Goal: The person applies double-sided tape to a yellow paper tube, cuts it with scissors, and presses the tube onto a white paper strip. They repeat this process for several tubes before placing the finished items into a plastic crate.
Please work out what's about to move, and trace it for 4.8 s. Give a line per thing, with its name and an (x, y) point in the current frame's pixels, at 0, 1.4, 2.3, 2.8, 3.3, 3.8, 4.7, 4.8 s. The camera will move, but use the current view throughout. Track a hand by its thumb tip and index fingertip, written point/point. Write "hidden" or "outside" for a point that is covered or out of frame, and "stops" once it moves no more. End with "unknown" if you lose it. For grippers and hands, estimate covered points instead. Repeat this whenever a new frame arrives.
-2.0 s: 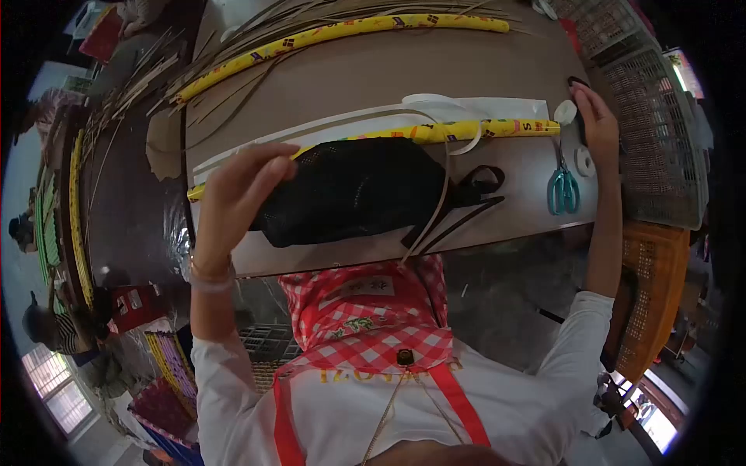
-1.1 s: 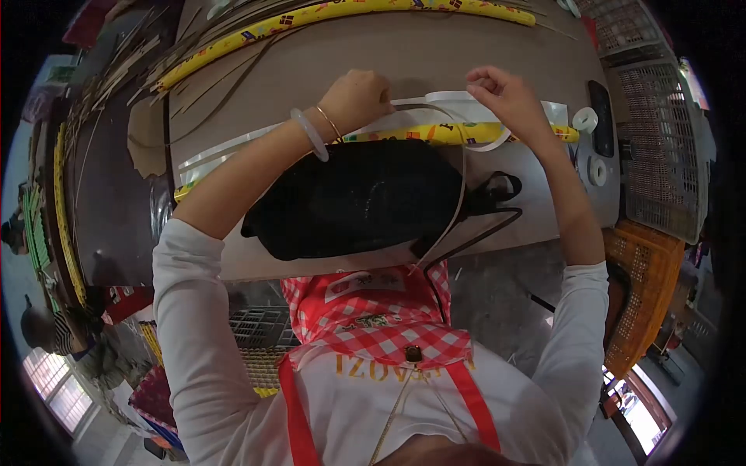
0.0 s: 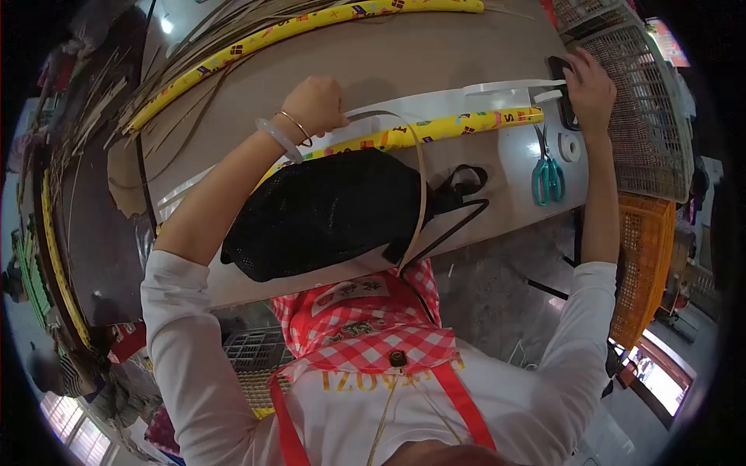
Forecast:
left hand: (343, 120)/(331, 122) (338, 123)/(331, 118) (343, 120)/(330, 105) (367, 93)/(368, 90) (414, 96)/(423, 102) (409, 106)/(421, 105) (415, 102)/(425, 104) (417, 102)/(432, 104)
right hand: (568, 64)/(574, 54) (450, 96)/(461, 99) (452, 99)/(461, 99) (448, 97)/(459, 94) (455, 100)/(458, 92) (463, 98)/(474, 96) (470, 86)/(477, 97) (462, 88)/(474, 91)

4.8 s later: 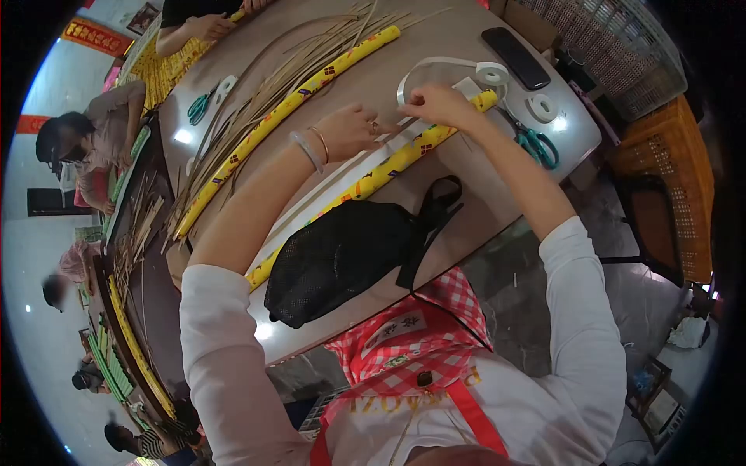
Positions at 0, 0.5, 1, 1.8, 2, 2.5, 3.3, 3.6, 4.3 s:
right hand: (405, 113)/(420, 110) (413, 98)/(425, 99) (422, 87)/(436, 91) (464, 45)/(464, 53) (466, 40)/(466, 49) (470, 35)/(472, 45) (424, 109)/(430, 105) (425, 110)/(432, 99) (433, 103)/(441, 98)

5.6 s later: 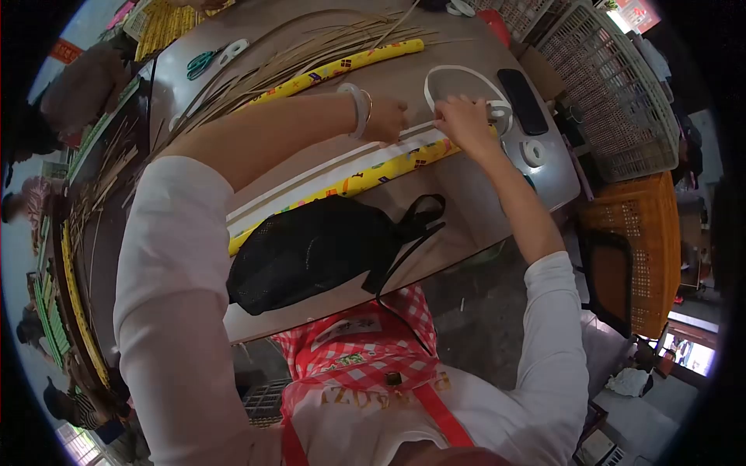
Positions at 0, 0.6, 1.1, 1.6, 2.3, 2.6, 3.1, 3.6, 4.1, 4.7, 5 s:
yellow printed paper tube with white flap: (352, 185) (352, 185) (352, 185) (352, 185) (302, 205) (314, 200) (309, 201) (322, 195) stops
long thin brown paper strip: (342, 162) (342, 162) (342, 162) (342, 162) (342, 162) (342, 162) (342, 162) (278, 187) (278, 193) (283, 190) (288, 188)
left hand: (378, 141)/(387, 140) (388, 139)/(394, 138) (392, 141)/(396, 138) (285, 140)/(290, 126) (208, 269)/(203, 249) (203, 271)/(199, 257) (201, 276)/(192, 254) (223, 215)/(218, 217) (237, 215)/(226, 217) (238, 212)/(229, 208) (276, 181)/(266, 181)
right hand: (438, 123)/(442, 118) (439, 123)/(440, 120) (439, 123)/(441, 119) (433, 120)/(431, 114) (417, 171)/(408, 152) (419, 170)/(410, 150) (407, 169)/(385, 150) (251, 205)/(243, 210) (261, 203)/(251, 212) (323, 168)/(311, 174) (311, 179)/(306, 184)

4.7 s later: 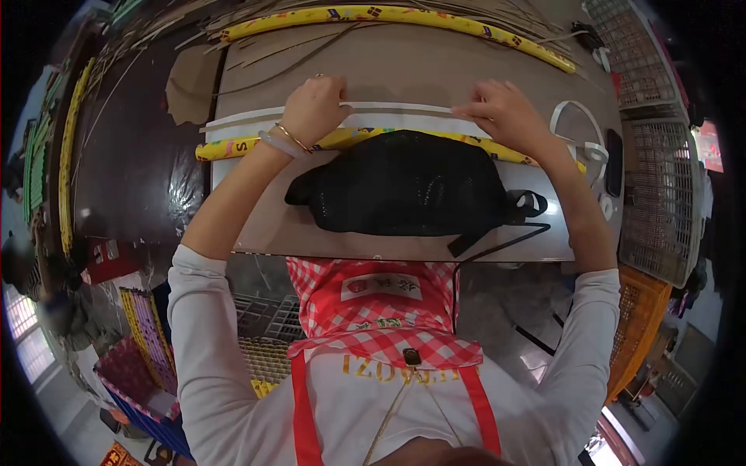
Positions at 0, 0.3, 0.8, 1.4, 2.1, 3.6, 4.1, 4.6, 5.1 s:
long thin brown paper strip: (392, 110) (409, 111) (428, 111) (458, 116) (503, 130) stops
left hand: (348, 105)/(338, 95) (416, 97)/(402, 92) (424, 109)/(412, 105) (431, 108)/(419, 104) (537, 138)/(537, 136) (532, 142)/(544, 140) (534, 143)/(548, 143) (538, 147)/(550, 145) (538, 144)/(562, 141)
right hand: (474, 116)/(459, 113) (453, 118)/(441, 119) (471, 125)/(461, 125) (547, 134)/(545, 130) (548, 119)/(553, 123) (572, 124)/(575, 130) (578, 127)/(583, 130) stops

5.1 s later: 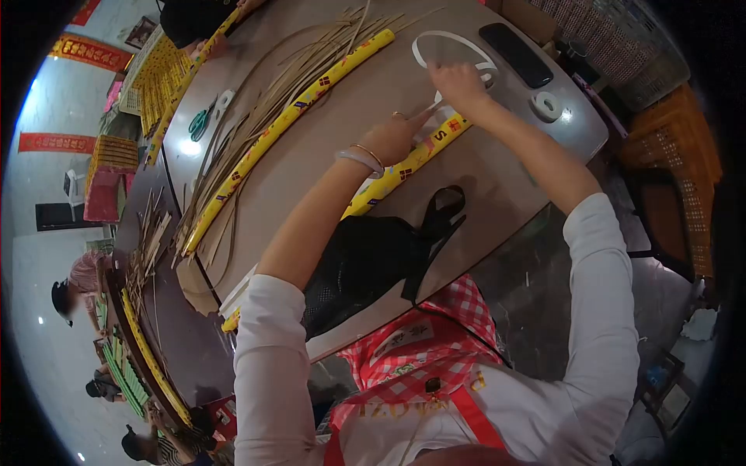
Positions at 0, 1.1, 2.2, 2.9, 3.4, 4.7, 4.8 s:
left hand: (413, 140)/(432, 108) (413, 136)/(432, 108) (416, 140)/(433, 110) (418, 138)/(431, 110) (416, 140)/(426, 125) stops
right hand: (442, 77)/(440, 71) (447, 73)/(444, 62) (454, 37)/(460, 33) (453, 96)/(448, 96) (447, 96)/(442, 95) stops

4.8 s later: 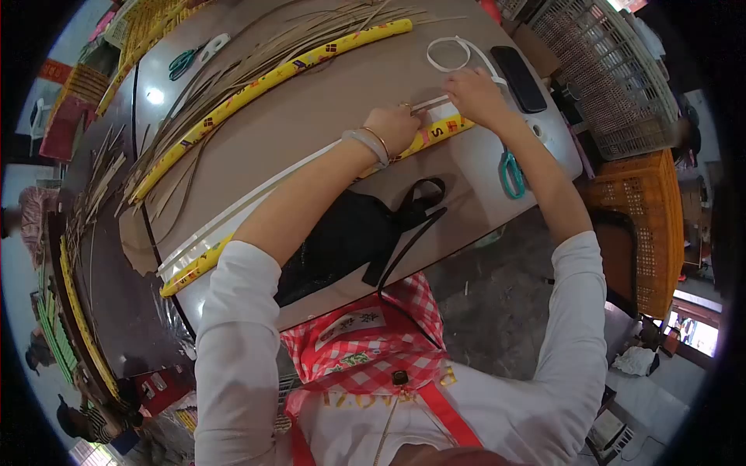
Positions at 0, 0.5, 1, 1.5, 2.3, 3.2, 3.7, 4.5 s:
yellow printed paper tube with white flap: (338, 186) (338, 186) (338, 186) (338, 186) (338, 186) (338, 186) (322, 193) (277, 210)
left hand: (413, 126)/(419, 115) (413, 130)/(420, 116) (413, 129)/(423, 113) (412, 132)/(418, 117) (412, 128)/(423, 114) (413, 129)/(420, 116) (413, 131)/(417, 123) (210, 252)/(206, 226)
right hand: (454, 94)/(446, 91) (451, 96)/(436, 92) (460, 101)/(442, 94) (466, 90)/(448, 84) (453, 96)/(447, 95) (465, 96)/(455, 92) (443, 146)/(435, 120) (447, 148)/(439, 125)

